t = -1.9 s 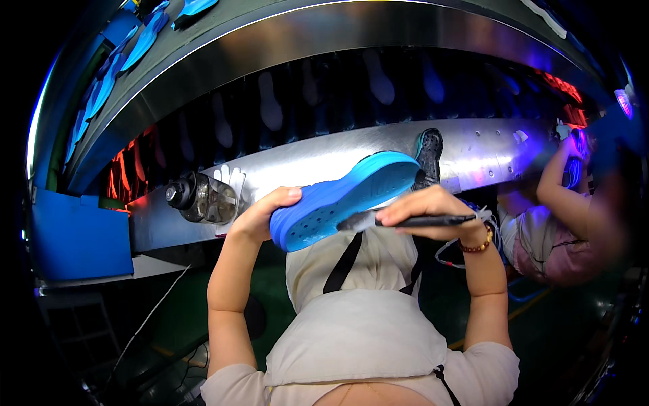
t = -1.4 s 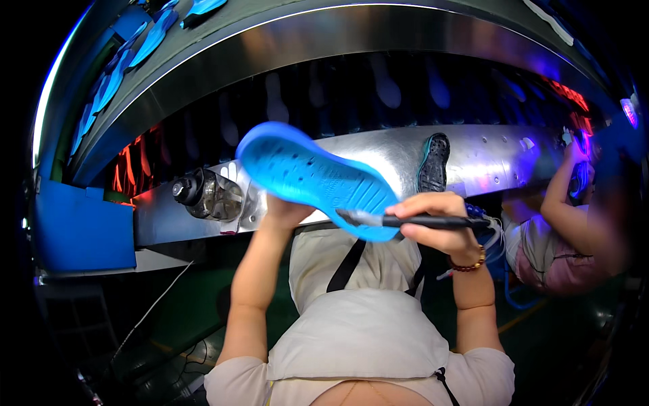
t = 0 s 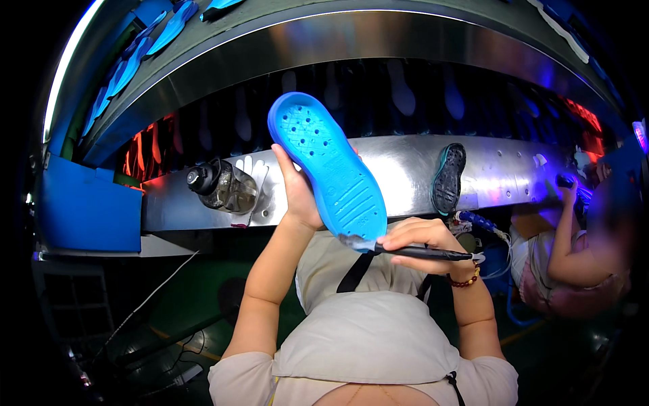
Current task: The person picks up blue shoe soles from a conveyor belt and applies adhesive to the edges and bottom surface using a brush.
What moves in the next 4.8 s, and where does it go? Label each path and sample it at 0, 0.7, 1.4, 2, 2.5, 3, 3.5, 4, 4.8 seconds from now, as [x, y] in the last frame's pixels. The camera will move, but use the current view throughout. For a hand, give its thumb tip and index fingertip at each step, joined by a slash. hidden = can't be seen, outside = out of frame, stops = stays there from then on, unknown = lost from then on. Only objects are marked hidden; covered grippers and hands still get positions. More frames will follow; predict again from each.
blue shoe sole: [330, 171] [352, 126] [380, 136] [398, 205] [385, 202] [385, 173] outside outside outside
blue shoe sole: hidden hidden hidden hidden hidden outside outside outside [406, 17]
black-handled glue brush with tube: [408, 251] [407, 224] [396, 271] [424, 251] [446, 227] [441, 162] [463, 179] [465, 189] [484, 190]
left hand: [274, 144]/[341, 134] [308, 164]/[353, 141] [329, 144]/[373, 140] [374, 186]/[386, 198] [354, 187]/[365, 197] [354, 164]/[379, 170] outside outside [396, 75]/[395, 53]
right hand: [400, 255]/[394, 241] [396, 236]/[395, 220] [385, 273]/[379, 266] [419, 248]/[403, 248] [439, 231]/[424, 226] [430, 168]/[423, 161] [471, 179]/[460, 170] [470, 186]/[463, 179] [492, 204]/[490, 186]

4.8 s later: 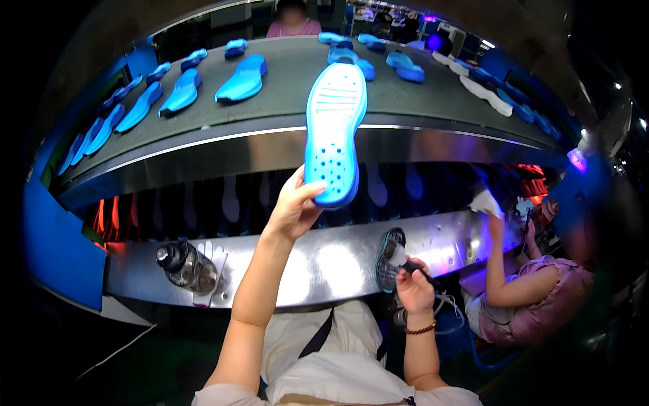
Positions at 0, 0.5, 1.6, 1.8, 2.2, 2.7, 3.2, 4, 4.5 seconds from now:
blue shoe sole: [335, 134] [332, 279] [328, 277] [321, 271] [302, 251] [291, 241] [306, 220] [339, 285] [324, 280]
black-handled glue brush with tube: [410, 266] [369, 252] [363, 264] [365, 289] [364, 285] [364, 285] [355, 282] [379, 302] [375, 286]
left hand: [322, 189]/[326, 165] [293, 257]/[346, 261] [290, 254]/[339, 255] [277, 253]/[332, 251] [254, 248]/[315, 235] [241, 237]/[302, 223] [267, 245]/[315, 232] [321, 268]/[337, 280] [291, 258]/[310, 267]
right hand: [418, 276]/[415, 262] [370, 251]/[365, 244] [352, 277]/[346, 267] [355, 294]/[348, 284] [354, 295]/[349, 286] [363, 299]/[355, 289] [358, 287]/[349, 279] [371, 314]/[359, 307] [372, 295]/[364, 285]

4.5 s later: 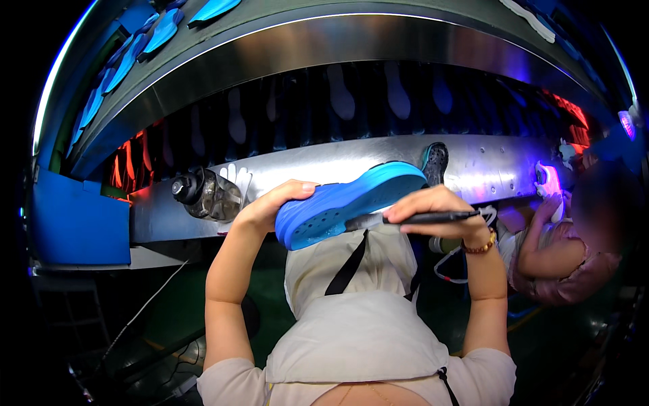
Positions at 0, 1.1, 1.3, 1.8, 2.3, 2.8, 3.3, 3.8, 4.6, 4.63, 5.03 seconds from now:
blue shoe sole: [350, 205] [322, 186] [317, 179] [338, 153] [340, 143] [376, 180] [369, 224] [355, 212] [354, 185] [352, 184] [345, 173]
black-handled glue brush with tube: [411, 218] [402, 236] [392, 251] [386, 237] [391, 242] [393, 243] [406, 264] [415, 229] [408, 163] [402, 165] [388, 211]
left hand: [308, 181]/[334, 189] [269, 161]/[327, 145] [261, 155]/[322, 139] [300, 174]/[338, 154] [299, 163]/[336, 151] [325, 169]/[358, 170] [351, 205]/[364, 211] [334, 196]/[347, 198] [327, 179]/[353, 182] [330, 180]/[354, 182] [321, 171]/[340, 171]
right hand: [407, 228]/[398, 216] [385, 243]/[378, 232] [384, 258]/[376, 247] [381, 240]/[375, 226] [379, 244]/[374, 232] [380, 261]/[373, 250] [401, 261]/[385, 261] [409, 238]/[397, 229] [396, 169]/[398, 155] [389, 172]/[393, 156] [386, 212]/[375, 200]

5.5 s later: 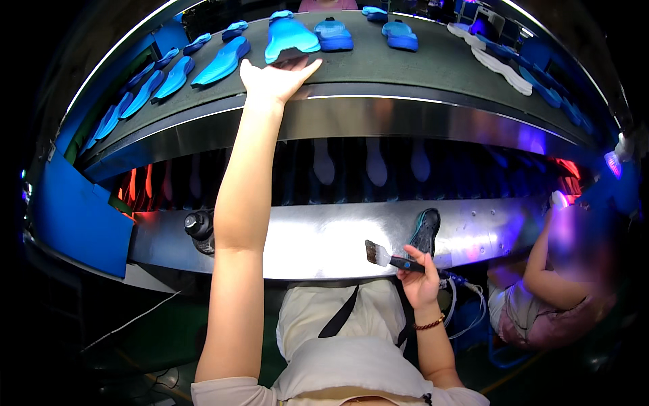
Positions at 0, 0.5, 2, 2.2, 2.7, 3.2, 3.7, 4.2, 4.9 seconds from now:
blue shoe sole: [290, 41] [303, 43] [325, 53] stops
blue shoe sole: [334, 36] [334, 36] [397, 41] [439, 62] [397, 103] [361, 250] [376, 253] [360, 248] [365, 226]
black-handled glue brush with tube: [400, 262] [402, 258] [426, 268] [426, 269] [453, 257] [433, 241] [400, 225] [407, 252] [415, 249]
left hand: [247, 55]/[293, 48] [317, 68]/[264, 46] [386, 60]/[398, 50] [411, 78]/[420, 62] [354, 132]/[351, 116] [334, 240]/[371, 245] [336, 236]/[379, 235] [314, 228]/[364, 228] [310, 218]/[375, 214]
right hand: [431, 255]/[409, 248] [426, 252]/[406, 245] [440, 264]/[425, 260] [442, 266]/[426, 260] [451, 258]/[453, 249] [436, 241]/[434, 232] [387, 224]/[386, 216] [399, 256]/[394, 244] [403, 262]/[397, 250]

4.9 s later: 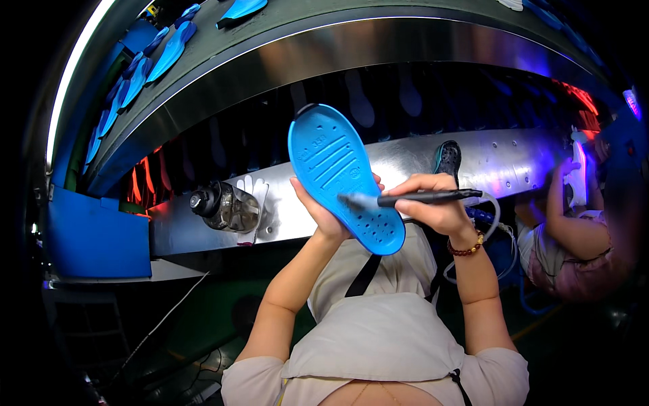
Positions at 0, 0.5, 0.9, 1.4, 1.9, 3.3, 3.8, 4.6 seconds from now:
blue shoe sole: [344, 180] [313, 164] [321, 150] [396, 161] [386, 206] [367, 209] [367, 209] [365, 202]
black-handled glue brush with tube: [410, 199] [420, 224] [411, 208] [409, 232] [436, 227] [410, 206] stops
left hand: [284, 180]/[359, 161] [253, 175]/[324, 139] [265, 163]/[337, 130] [341, 176]/[378, 172] [360, 189]/[382, 204] [331, 172]/[381, 176] [329, 173]/[382, 178] [321, 165]/[379, 169]
right hand: [396, 217]/[388, 203] [407, 231]/[401, 217] [410, 214]/[401, 204] [402, 243]/[393, 229] [425, 241]/[413, 231] [404, 211]/[398, 200] stops

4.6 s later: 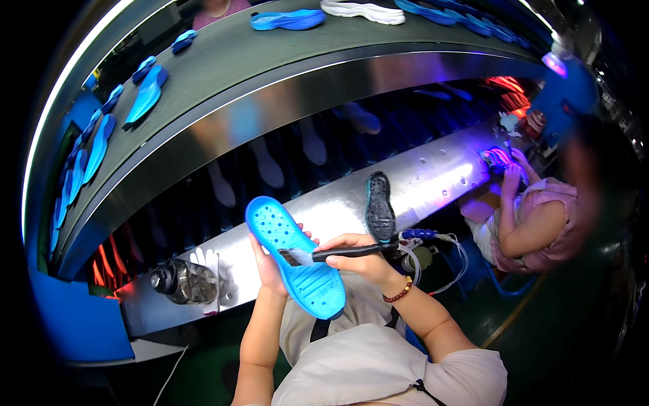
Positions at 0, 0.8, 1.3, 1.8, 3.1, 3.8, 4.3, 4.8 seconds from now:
blue shoe sole: [295, 258] [295, 254] [288, 256] [273, 247] [258, 195] [320, 232] [317, 264] [311, 267]
black-handled glue brush with tube: [335, 254] [330, 251] [323, 265] [348, 258] [335, 281] [341, 293] [354, 287] [369, 266]
left hand: [248, 233]/[300, 225] [244, 234]/[295, 217] [230, 240]/[283, 216] [216, 237]/[270, 206] [228, 232]/[263, 205] [272, 235]/[300, 233] [280, 255]/[305, 258] [275, 261]/[295, 261]
right hand: [329, 262]/[320, 250] [321, 257]/[315, 247] [314, 272]/[307, 262] [332, 272]/[321, 262] [330, 284]/[320, 272] [339, 303]/[325, 301] [352, 298]/[338, 297] [364, 274]/[350, 272]

